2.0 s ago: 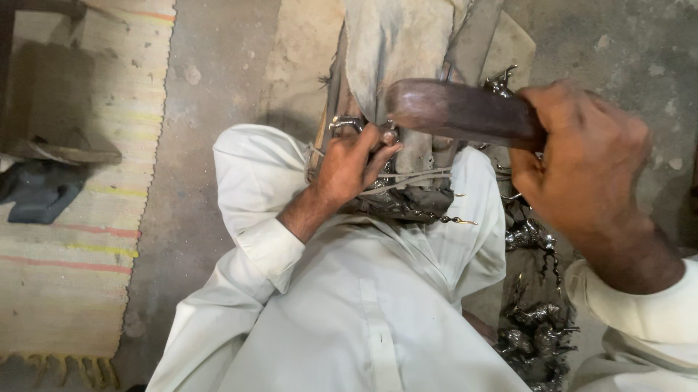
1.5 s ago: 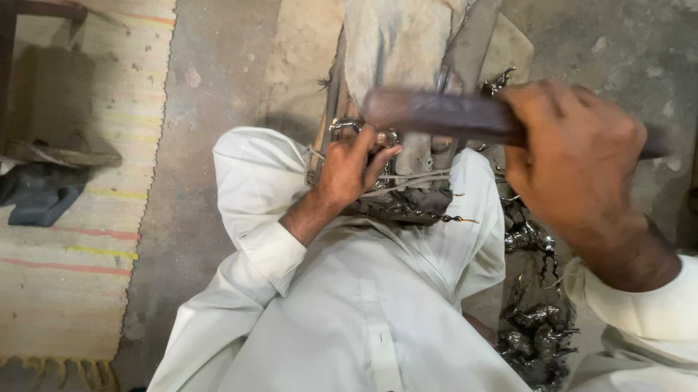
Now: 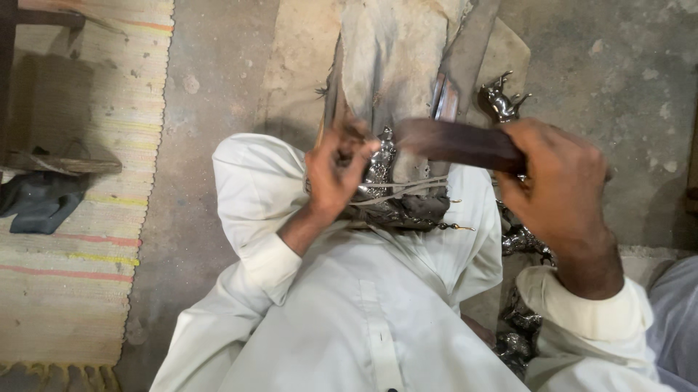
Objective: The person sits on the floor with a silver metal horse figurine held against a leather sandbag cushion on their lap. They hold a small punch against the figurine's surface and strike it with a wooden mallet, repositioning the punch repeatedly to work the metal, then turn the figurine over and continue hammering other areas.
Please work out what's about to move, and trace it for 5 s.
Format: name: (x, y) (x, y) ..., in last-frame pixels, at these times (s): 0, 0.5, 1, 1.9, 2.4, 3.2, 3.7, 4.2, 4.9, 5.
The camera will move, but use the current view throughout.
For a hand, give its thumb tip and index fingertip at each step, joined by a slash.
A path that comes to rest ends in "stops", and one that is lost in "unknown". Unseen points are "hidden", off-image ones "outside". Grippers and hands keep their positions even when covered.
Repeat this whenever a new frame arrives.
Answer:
dark wooden mallet: (496, 150) (493, 183) (524, 179) (527, 165) (574, 170) (515, 175) (544, 162) (518, 174) (496, 167) (496, 169)
small brown metal punch: (354, 133) (413, 143) (424, 154) (409, 145) (410, 145) (409, 144) (416, 146) (407, 150) (395, 117) (407, 139)
left hand: (370, 144)/(358, 132) (406, 160)/(412, 137) (397, 155)/(421, 145) (398, 159)/(404, 142) (398, 160)/(403, 143) (398, 157)/(405, 140) (392, 153)/(410, 143) (385, 155)/(400, 146) (394, 144)/(394, 126) (397, 151)/(405, 137)
right hand: (498, 163)/(499, 132) (480, 198)/(495, 187) (520, 196)/(530, 171) (521, 176)/(529, 149) (533, 168)/(565, 164) (513, 183)/(527, 163) (524, 180)/(540, 161) (515, 184)/(520, 161) (488, 181)/(504, 167) (486, 184)/(502, 171)

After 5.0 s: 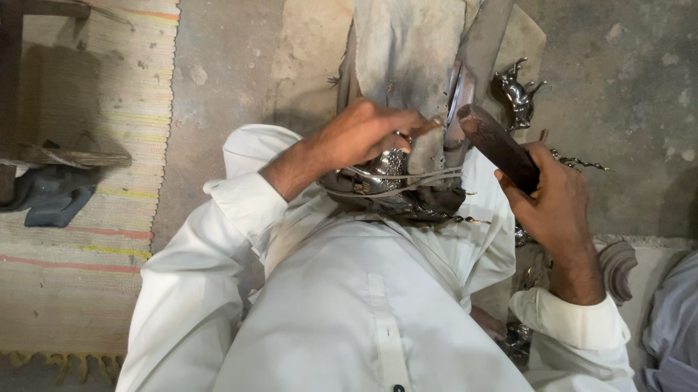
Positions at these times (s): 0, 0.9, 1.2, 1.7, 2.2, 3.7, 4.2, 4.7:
dark wooden mallet: (510, 159) (535, 91) (520, 78) (480, 36) (511, 56) (495, 31) (506, 87) (540, 96)
small brown metal punch: (420, 130) (403, 116) (382, 116) (363, 124) (363, 107) (364, 107) (403, 105) (417, 111)
left hand: (409, 142)/(418, 127) (403, 136)/(396, 121) (394, 135)/(381, 118) (385, 134)/(367, 130) (381, 121)/(370, 108) (385, 126)/(371, 115) (407, 129)/(408, 105) (407, 135)/(415, 112)
right hand: (500, 175)/(517, 161) (536, 120)/(531, 87) (510, 88)/(496, 62) (484, 56)/(476, 20) (490, 77)/(478, 46) (463, 38)/(453, 15) (505, 106)/(500, 80) (535, 110)/(541, 81)

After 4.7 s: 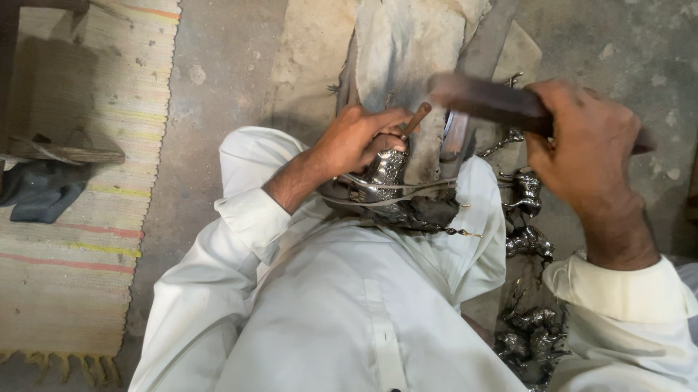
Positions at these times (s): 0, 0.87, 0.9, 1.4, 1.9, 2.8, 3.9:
dark wooden mallet: (534, 112) (502, 69) (502, 58) (522, 132) hidden hidden hidden
small brown metal punch: (414, 121) (376, 106) (376, 106) (313, 121) (320, 184) (313, 180) (369, 181)
left hand: (404, 144)/(412, 121) (392, 133)/(378, 117) (391, 134)/(377, 116) (331, 147)/(322, 136) (339, 206)/(324, 176) (332, 186)/(332, 164) (390, 191)/(381, 178)
right hand: (529, 125)/(536, 98) (503, 81)/(509, 56) (503, 77)/(509, 50) (497, 148)/(519, 145) (476, 237)/(480, 235) (435, 221)/(434, 216) (477, 244)/(476, 239)

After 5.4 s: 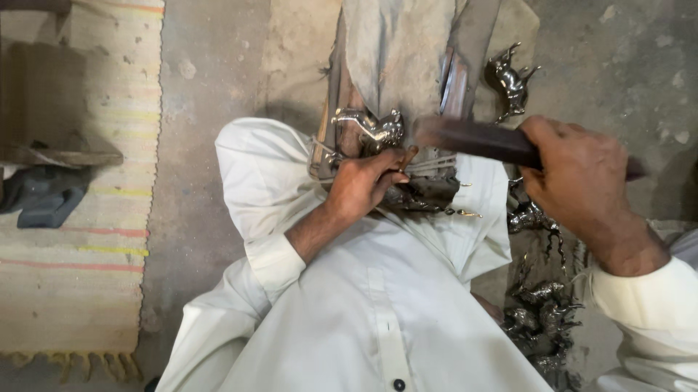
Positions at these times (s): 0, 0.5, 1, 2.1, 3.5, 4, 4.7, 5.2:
dark wooden mallet: (523, 148) (552, 165) hidden hidden hidden hidden hidden hidden
small brown metal punch: (406, 161) (329, 131) (311, 168) hidden (352, 93) (329, 102) (323, 122) hidden
silver horned animal figurine: (386, 147) (386, 147) (386, 147) (381, 156) (376, 161) (376, 163) (376, 165) (365, 162)
gray rope loop: (420, 168) (420, 168) (390, 170) (389, 168) (408, 128) (404, 127) (395, 131) (395, 131)
left hand: (403, 177)/(402, 158) (379, 162)/(366, 154) (323, 178)/(318, 162) (325, 163)/(324, 145) (375, 106)/(347, 98) (357, 109)/(335, 109) (345, 133)/(334, 122) (321, 131)/(312, 146)
right hand: (524, 168)/(521, 144) (522, 182)/(539, 168) (473, 240)/(483, 235) (436, 197)/(462, 169) (421, 219)/(463, 194) (428, 214)/(471, 180) (416, 213)/(446, 176) (423, 200)/(438, 175)

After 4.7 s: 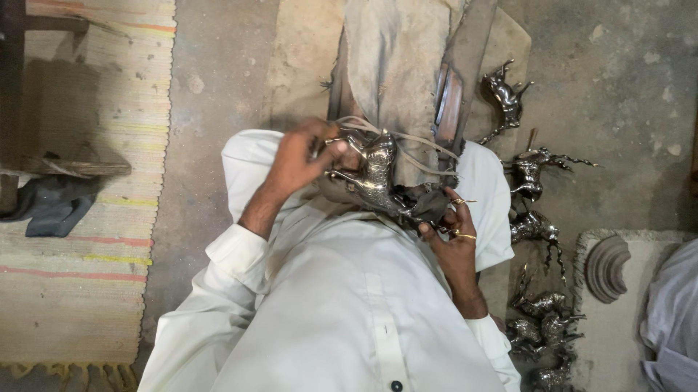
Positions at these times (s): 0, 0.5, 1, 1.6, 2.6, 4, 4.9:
small brown metal punch: (325, 134) hidden hidden hidden hidden (361, 76) (351, 92)
silver horned animal figurine: (376, 174) (365, 172) (358, 174) (317, 161) (381, 140) (373, 151) (381, 143)
gray rope loop: (399, 143) (399, 143) (399, 143) (399, 143) (399, 143) (407, 126) (404, 118)
left hand: (346, 145)/(336, 134) (323, 143)/(314, 157) (319, 150)/(318, 155) (275, 133)/(272, 145) (362, 92)/(376, 86) (393, 95)/(372, 82) (366, 116)/(357, 92)
right hand: (417, 223)/(445, 187) (423, 210)/(438, 186) (428, 203)/(441, 190) (446, 198)/(457, 197) (384, 196)/(401, 202) (393, 212)/(391, 208) (388, 206)/(386, 204)

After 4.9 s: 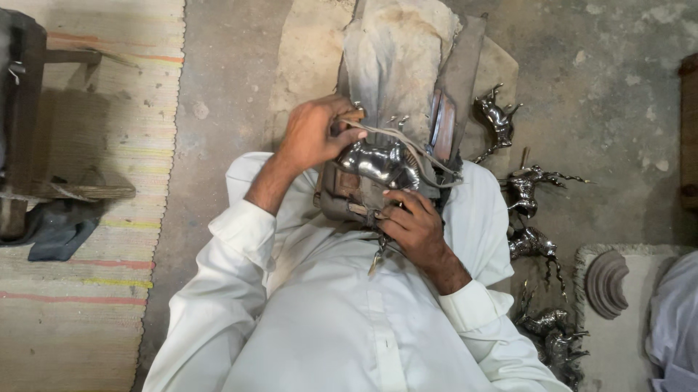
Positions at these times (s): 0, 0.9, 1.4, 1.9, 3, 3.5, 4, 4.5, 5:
dark wooden mallet: hidden hidden hidden hidden (481, 322) (515, 180) (519, 118) (507, 133) (516, 177)
small brown metal punch: (350, 115) (332, 148) (322, 166) (327, 150) (398, 125) (411, 129) (409, 135) (414, 138) (432, 155)
gray rope loop: (401, 139) (430, 153) stops
left hand: (365, 138)/(356, 116) (369, 183)/(340, 159) (348, 177)/(331, 159) (347, 159)/(335, 146) (398, 154)/(398, 136) (409, 158)/(404, 140) (406, 162)/(400, 142) (409, 163)/(407, 142) (414, 178)/(425, 158)
right hand: (388, 225)/(386, 223) (387, 222)/(384, 222) (378, 237)/(373, 220) (402, 196)/(410, 168) (481, 264)/(492, 258) (498, 200)/(507, 186) (511, 131)/(511, 99) (493, 157)/(509, 129) (519, 200)/(522, 173)

